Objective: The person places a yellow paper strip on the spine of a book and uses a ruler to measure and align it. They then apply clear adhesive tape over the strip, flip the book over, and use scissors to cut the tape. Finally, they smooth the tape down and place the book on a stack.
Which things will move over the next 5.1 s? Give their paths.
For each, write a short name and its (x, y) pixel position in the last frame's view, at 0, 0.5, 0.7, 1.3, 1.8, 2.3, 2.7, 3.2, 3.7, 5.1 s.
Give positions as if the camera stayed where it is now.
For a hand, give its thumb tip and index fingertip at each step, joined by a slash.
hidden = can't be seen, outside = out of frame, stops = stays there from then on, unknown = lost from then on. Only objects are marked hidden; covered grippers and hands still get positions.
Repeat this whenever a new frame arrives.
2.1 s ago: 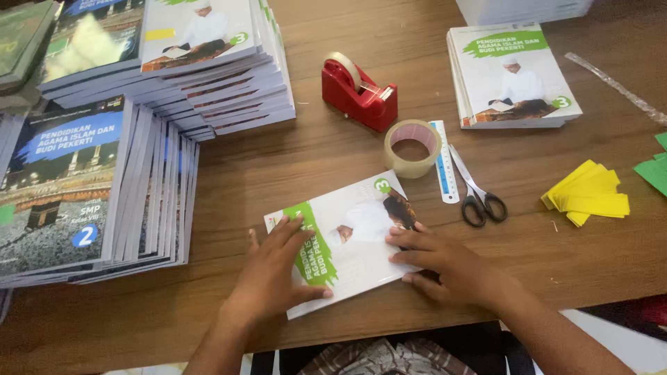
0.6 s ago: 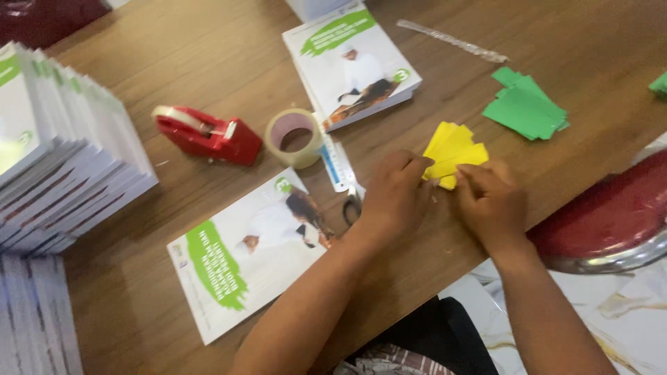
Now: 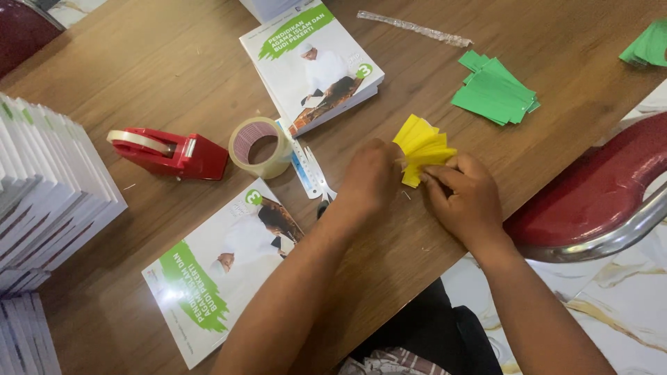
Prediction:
white and green textbook: (227, 271) (227, 271) (227, 271) (219, 276) (192, 261) stops
yellow paper strip: (429, 155) (406, 153) (357, 168) (253, 276) (227, 259) (250, 270) (237, 280) (252, 277) stops
blue and white ruler: (303, 165) (303, 165) (303, 165) (303, 165) (303, 165) (303, 165) (303, 165) (303, 165) (303, 165) (352, 282)
left hand: (399, 166)/(398, 163) (383, 164)/(385, 164) (339, 199)/(336, 200) (254, 299)/(249, 296) (196, 262)/(185, 246) (218, 277)/(205, 255) (232, 276)/(227, 257) (253, 284)/(242, 268) stops
right hand: (426, 176)/(427, 171) (426, 175)/(432, 164) (428, 177)/(432, 166) (261, 287)/(252, 276) (226, 258)/(227, 252) (250, 268)/(242, 269) (261, 201)/(257, 194) (249, 217)/(247, 208) (317, 153)/(325, 146) (369, 357)/(366, 306)

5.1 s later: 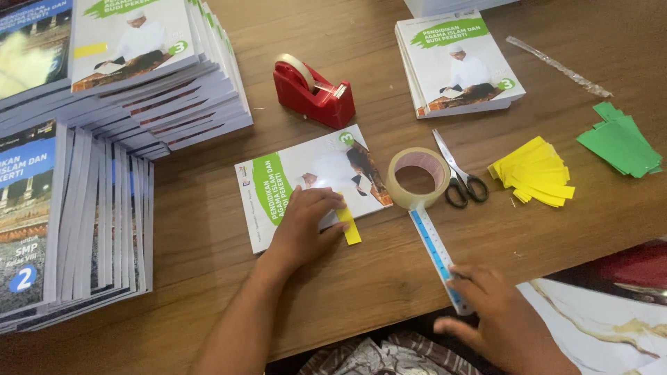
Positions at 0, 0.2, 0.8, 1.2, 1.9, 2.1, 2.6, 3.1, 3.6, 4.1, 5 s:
yellow paper strip: (348, 221) (349, 222) (349, 223) (337, 218) stops
blue and white ruler: (439, 257) (438, 257) (429, 201) (368, 148) (373, 199) (374, 198) (372, 200) (371, 199) (369, 199) stops
wide roll of clear tape: (418, 177) (418, 177) (420, 173) (423, 132) stops
left hand: (346, 228)/(344, 209) (345, 228)/(344, 208) (346, 229)/(343, 210) (334, 224)/(332, 201) (333, 228)/(332, 204) (334, 229)/(332, 205) (332, 228)/(331, 205) (337, 229)/(334, 201) (338, 230)/(333, 190) (343, 230)/(316, 169) (342, 232)/(309, 166)
right hand: (435, 329)/(447, 283) (452, 319)/(447, 298) (466, 216)/(460, 207) (390, 170)/(384, 163) (387, 206)/(380, 186) (385, 207)/(379, 184) (384, 208)/(384, 192) stops

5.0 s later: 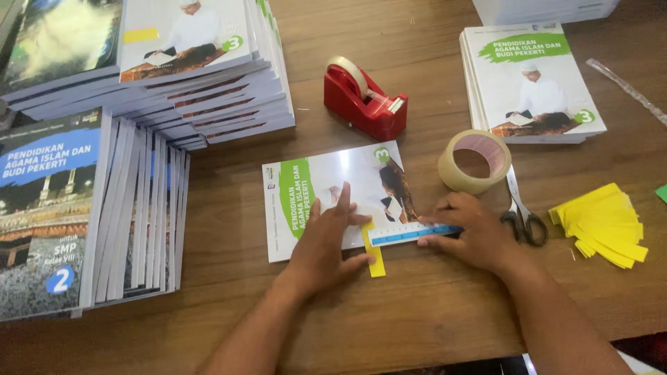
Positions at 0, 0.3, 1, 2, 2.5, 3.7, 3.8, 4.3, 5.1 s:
blue and white ruler: (414, 233) (413, 232) (414, 231) (416, 231) (414, 233) (414, 232) (413, 232) (432, 215) (370, 177)
left hand: (376, 262)/(351, 186) (375, 261)/(350, 191) (375, 262)/(370, 218) (377, 261)/(356, 192) (377, 261)/(356, 193) (377, 259)/(358, 194) (376, 258)/(357, 194) (376, 258)/(354, 191) (373, 264)/(353, 191)
right hand: (424, 241)/(423, 222) (422, 246)/(419, 221) (424, 246)/(420, 221) (422, 245)/(423, 222) (421, 246)/(420, 222) (423, 241)/(421, 223) (423, 241)/(421, 223) (439, 230)/(437, 210) (397, 108)/(395, 100)

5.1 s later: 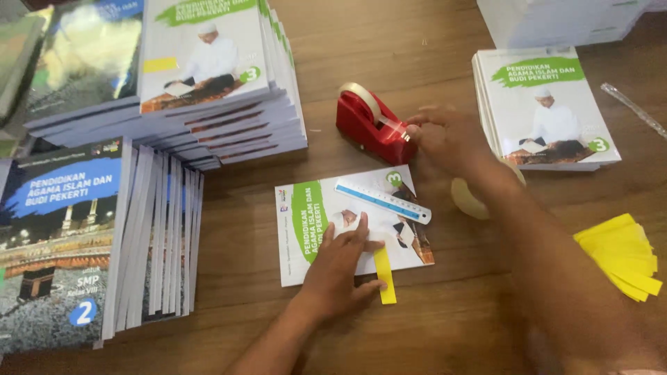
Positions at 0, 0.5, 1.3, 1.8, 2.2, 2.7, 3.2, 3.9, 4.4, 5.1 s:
small piece of clear tape: hidden hidden hidden hidden (416, 137) (415, 159) (404, 221) (397, 235) (397, 240) (391, 248)
right hand: (410, 130)/(409, 121) (398, 124)/(404, 137) (410, 119)/(409, 127) (417, 137)/(423, 121) (421, 142)/(429, 137) (414, 171)/(416, 154) (407, 227)/(404, 218) (402, 241)/(399, 238) (399, 251)/(402, 225) (398, 254)/(398, 239)

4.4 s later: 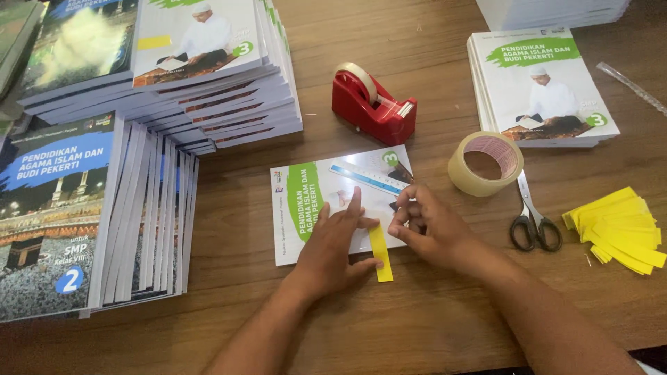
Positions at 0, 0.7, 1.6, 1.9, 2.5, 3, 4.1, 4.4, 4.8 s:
small piece of clear tape: (392, 221) (386, 228) (380, 231) (378, 231) (377, 231) (377, 231) (376, 229) hidden hidden
left hand: (383, 264)/(362, 192) (382, 265)/(363, 195) (381, 266)/(362, 196) (380, 265)/(363, 196) (379, 266)/(362, 194) (378, 267)/(359, 192) (380, 267)/(361, 194) (383, 269)/(369, 207) (376, 258)/(379, 245)
right hand: (394, 231)/(397, 205) (393, 235)/(393, 219) (389, 236)/(386, 227) (390, 238)/(384, 227) (389, 238)/(377, 212) (387, 236)/(376, 206) (380, 230)/(388, 212) (386, 213)/(389, 206) (386, 213)/(389, 207)

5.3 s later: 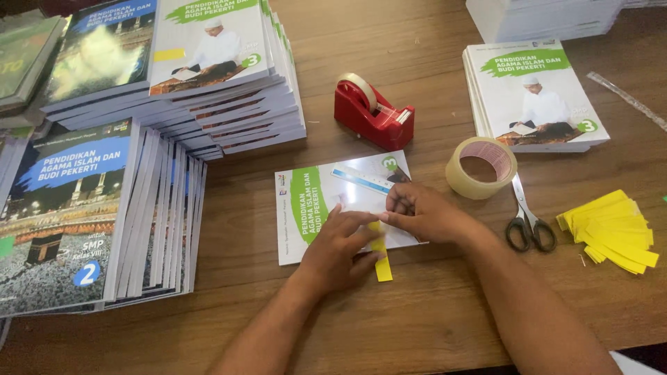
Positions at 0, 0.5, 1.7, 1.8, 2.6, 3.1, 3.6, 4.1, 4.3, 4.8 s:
wide roll of clear tape: (480, 168) (481, 164) (361, 205) stops
left hand: (382, 255)/(379, 240) (374, 244)/(364, 205) (363, 230)/(332, 186) (370, 241)/(319, 184) (372, 251)/(325, 183) (374, 248)/(333, 187) (365, 246)/(329, 186) (376, 254)/(329, 184) (376, 247)/(337, 192) (374, 247)/(337, 192)
right hand: (385, 216)/(386, 211) (452, 205)/(466, 168) (367, 248)/(362, 218) (361, 248)/(358, 219) (381, 229)/(366, 223) (385, 235)/(370, 222) (376, 244)/(364, 215) (384, 229)/(372, 221) (380, 230)/(366, 220) (379, 238)/(364, 214)

